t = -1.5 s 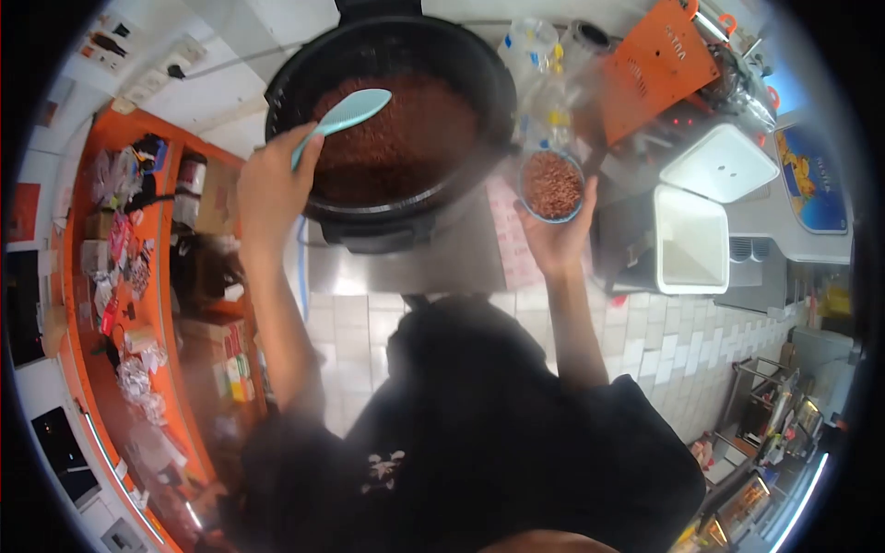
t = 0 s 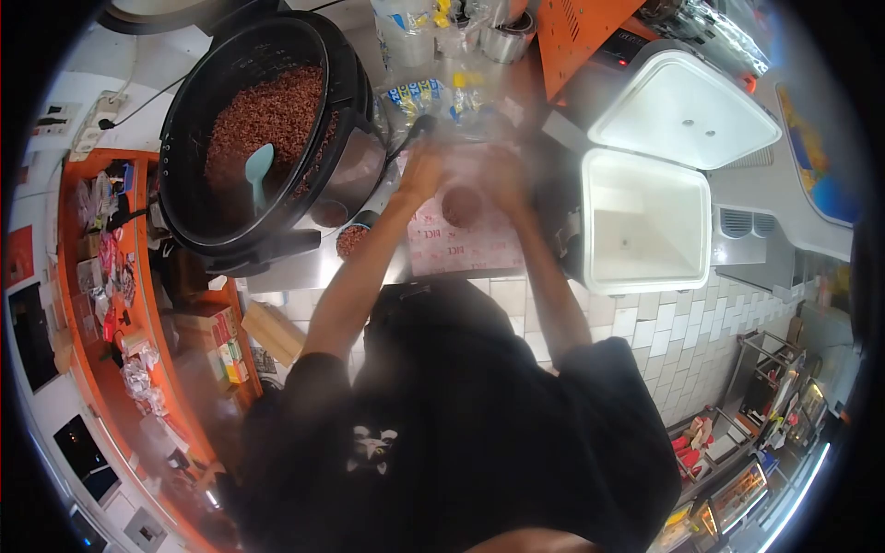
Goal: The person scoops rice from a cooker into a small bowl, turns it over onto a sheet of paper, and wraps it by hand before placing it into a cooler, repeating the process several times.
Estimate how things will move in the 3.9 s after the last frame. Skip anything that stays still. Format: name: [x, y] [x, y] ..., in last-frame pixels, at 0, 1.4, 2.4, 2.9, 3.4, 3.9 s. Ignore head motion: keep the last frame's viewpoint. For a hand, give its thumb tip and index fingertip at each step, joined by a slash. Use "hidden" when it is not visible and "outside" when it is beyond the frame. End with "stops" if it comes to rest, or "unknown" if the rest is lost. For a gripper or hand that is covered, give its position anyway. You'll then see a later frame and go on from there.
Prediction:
pink printed rice wrapper: [463, 214] [460, 227] [457, 239] [462, 197] [460, 200] [461, 213]
left hand: [447, 166]/[450, 144] [447, 253]/[449, 239] [455, 252]/[451, 239] [450, 197]/[445, 195] [433, 205]/[429, 197] [436, 220]/[439, 213]
right hand: [480, 171]/[483, 163] [493, 224]/[473, 206] [475, 236]/[468, 221] [472, 196]/[471, 185] [489, 200]/[489, 192] [493, 221]/[486, 211]

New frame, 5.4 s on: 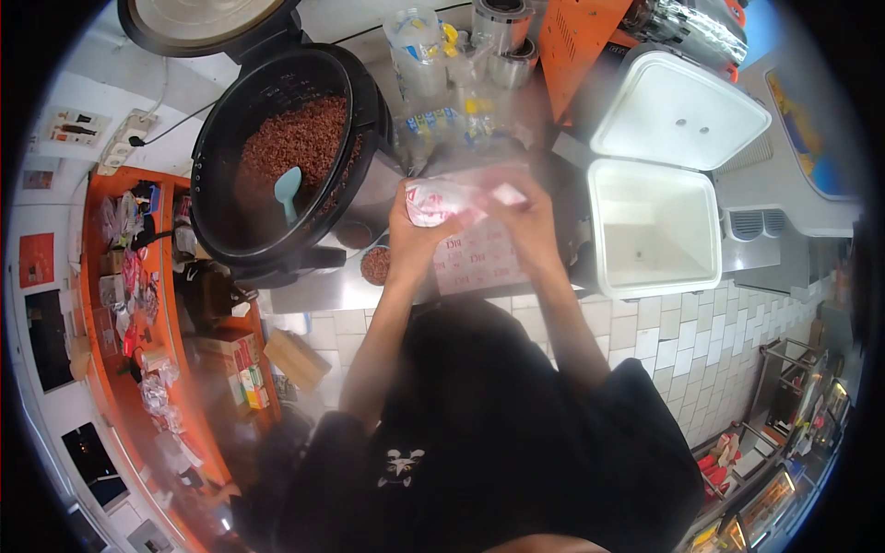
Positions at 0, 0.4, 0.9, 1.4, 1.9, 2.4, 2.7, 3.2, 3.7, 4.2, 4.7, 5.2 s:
light teal rice paddle: [288, 189] [288, 189] [288, 189] [288, 189] [288, 189] [288, 189] [288, 189] [288, 189] [291, 190] [172, 267] [207, 333] [233, 192]
small blue bowl: [378, 265] [378, 265] [378, 265] [378, 265] [378, 265] [419, 270] [498, 228] [484, 224] [307, 114] [298, 135] [301, 227] [238, 171]
pink printed rice wrapper: [449, 199] [493, 257] [665, 192] [613, 216] hidden hidden hidden hidden hidden hidden hidden hidden
left hand: [474, 223]/[446, 186] [517, 294]/[499, 217] [625, 229]/[588, 163] [572, 246]/[569, 223] [369, 307]/[360, 303] [427, 289]/[397, 242] [448, 280]/[447, 248] [447, 278]/[444, 249] [297, 199]/[290, 190] [150, 321]/[160, 316] [187, 362]/[193, 349] [191, 240]/[181, 218]
right hand: [483, 194]/[487, 185] [498, 200]/[476, 174] [652, 209]/[643, 183] [606, 228]/[617, 217] [552, 252]/[544, 243] [437, 242]/[411, 259] [496, 222]/[503, 209] [470, 233]/[495, 203] [297, 115]/[340, 60] [293, 149]/[290, 124] [295, 243]/[304, 221] [216, 134]/[224, 166]

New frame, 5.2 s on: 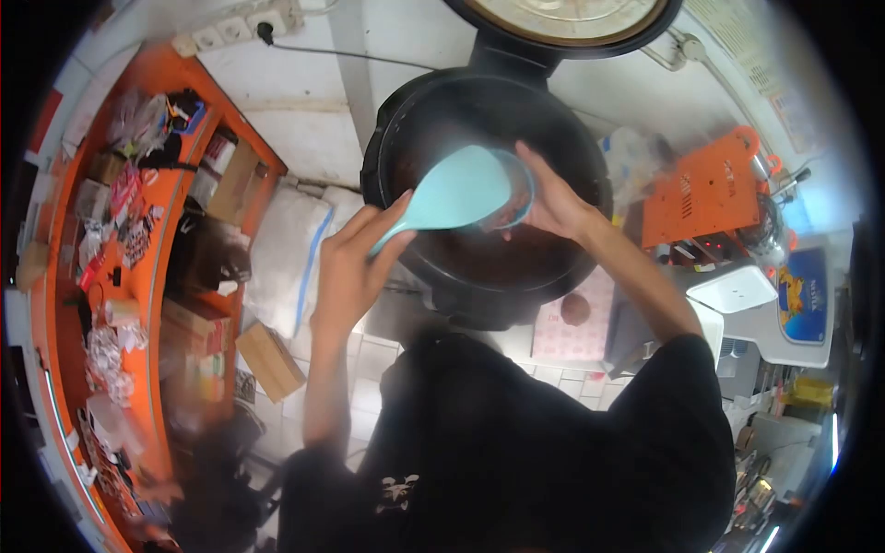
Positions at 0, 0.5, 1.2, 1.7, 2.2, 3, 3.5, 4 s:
light teal rice paddle: [449, 196] [512, 176] [476, 147] [459, 197] stops
small blue bowl: [503, 191] [529, 164] [535, 202] [610, 271] [547, 348] [500, 316] stops
left hand: [409, 232]/[405, 194] [481, 199]/[489, 167] [461, 170]/[458, 154] [498, 194]/[483, 141] [557, 367]/[581, 313] [567, 324]/[577, 296] [572, 276]/[579, 261] [550, 292]/[544, 275]
right hand: [523, 140]/[476, 167] [563, 152]/[527, 152] [567, 189]/[534, 184] [652, 260]/[602, 235] [558, 319]/[533, 323] [582, 274]/[584, 272] [583, 281]/[588, 272] [593, 288]/[599, 283]

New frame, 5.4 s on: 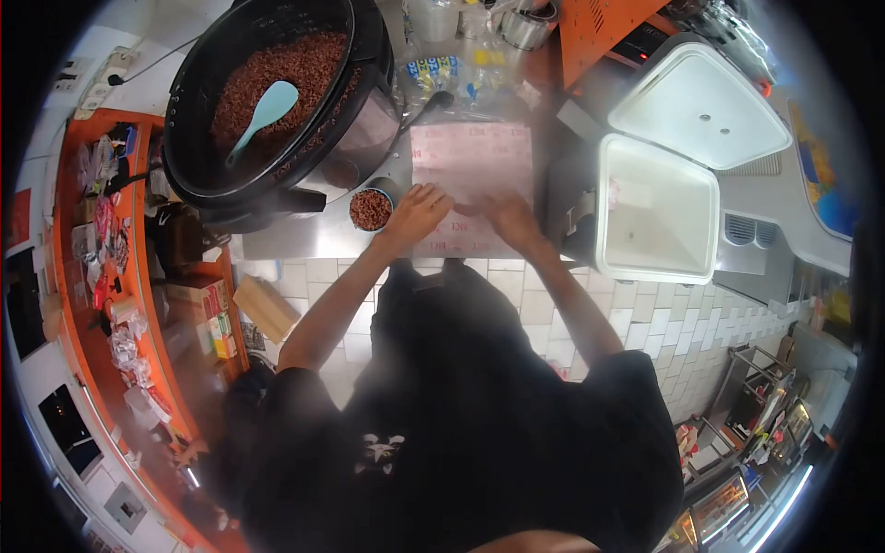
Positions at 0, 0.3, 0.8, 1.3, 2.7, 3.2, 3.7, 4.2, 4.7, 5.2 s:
pink printed rice wrapper: [469, 191] [470, 210] [473, 196] [467, 190] [463, 208] [470, 157] [502, 158] [615, 208] [605, 200] hidden
left hand: [446, 213]/[448, 204] [454, 256]/[459, 244] [454, 194]/[454, 186] [444, 195]/[439, 185] [452, 190]/[455, 174] [493, 176]/[465, 144] [538, 174]/[511, 140] [529, 180]/[530, 167] [580, 251]/[567, 204] [399, 260]/[400, 250]
right hand: [488, 212]/[475, 197] [485, 222]/[473, 203] [479, 209]/[476, 191] [491, 192]/[494, 186] [473, 220]/[476, 201] [506, 135]/[502, 126] [555, 145]/[559, 113] [614, 232]/[623, 218] [604, 219]/[611, 197] [494, 230]/[491, 186]

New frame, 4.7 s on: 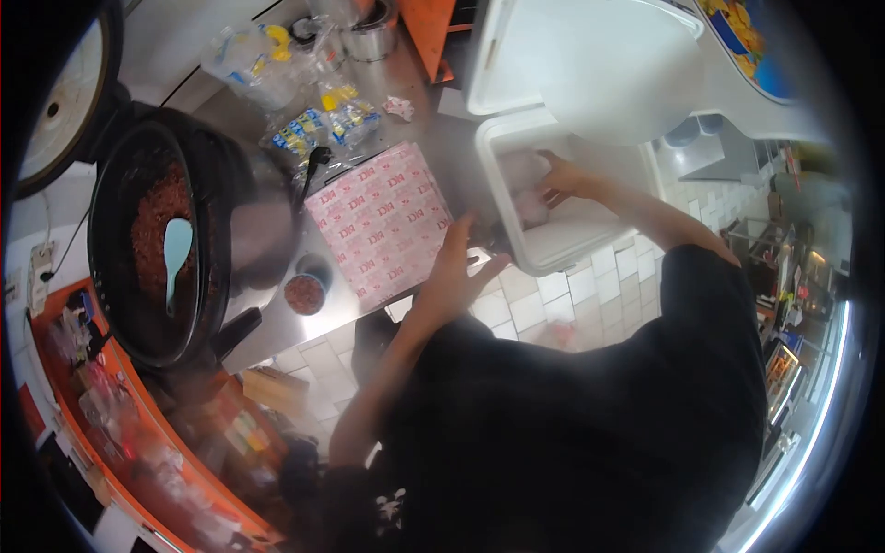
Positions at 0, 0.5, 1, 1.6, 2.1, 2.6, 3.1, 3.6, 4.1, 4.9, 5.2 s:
light teal rice paddle: [176, 253] [176, 253] [176, 253] [176, 253] [176, 253] [176, 253] [175, 248] [86, 418] [180, 432] [149, 369] [109, 288]
small blue bowl: [306, 292] [306, 292] [309, 292] [422, 217] [372, 232] [372, 233] [281, 188] [140, 210] [166, 262] [153, 302] [82, 268]
left hand: [503, 259]/[473, 213] [341, 339]/[339, 328] [293, 395]/[294, 382] [375, 274]/[350, 232] [369, 289]/[344, 233] [323, 427]/[336, 376] [173, 279]/[163, 272] [108, 439]/[106, 436] [192, 446]/[196, 450] [158, 416]/[152, 406] [100, 360]/[88, 344]
right hand: [529, 196]/[530, 165] [396, 296]/[375, 252] [315, 319]/[316, 264] [463, 218]/[425, 192] [374, 250]/[374, 215] [367, 252]/[374, 212] [348, 171]/[296, 129] [144, 222]/[136, 192] [179, 266]/[163, 251] [128, 294]/[160, 280] [70, 237]/[78, 256]

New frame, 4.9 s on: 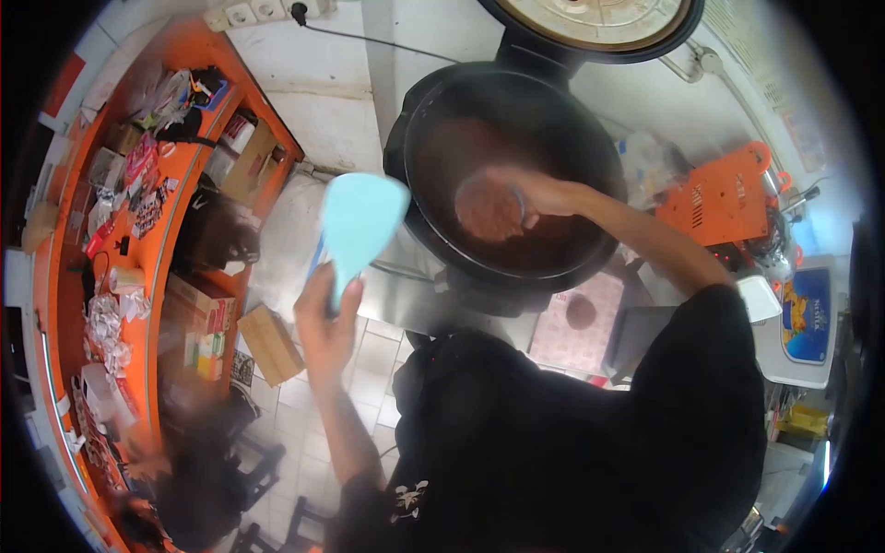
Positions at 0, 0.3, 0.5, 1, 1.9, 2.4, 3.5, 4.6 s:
light teal rice paddle: [358, 229] [521, 157] [530, 144] [550, 164] [489, 203] stops
small blue bowl: [491, 206] [550, 119] [564, 129] [572, 151] [642, 251] [525, 324] [512, 319] [512, 319]
left hand: [352, 284]/[349, 266] [485, 179]/[487, 150] [504, 154]/[498, 143] [538, 176]/[527, 169] [513, 164]/[490, 131] [525, 350]/[530, 300] [587, 287]/[595, 272] [561, 322]/[550, 306]
right hand: [491, 173]/[482, 195] [580, 102]/[529, 100] [589, 120]/[541, 111] [590, 139]/[559, 133] [670, 233]/[624, 211] [519, 304]/[499, 305] [588, 296]/[597, 288] [589, 327]/[606, 307]

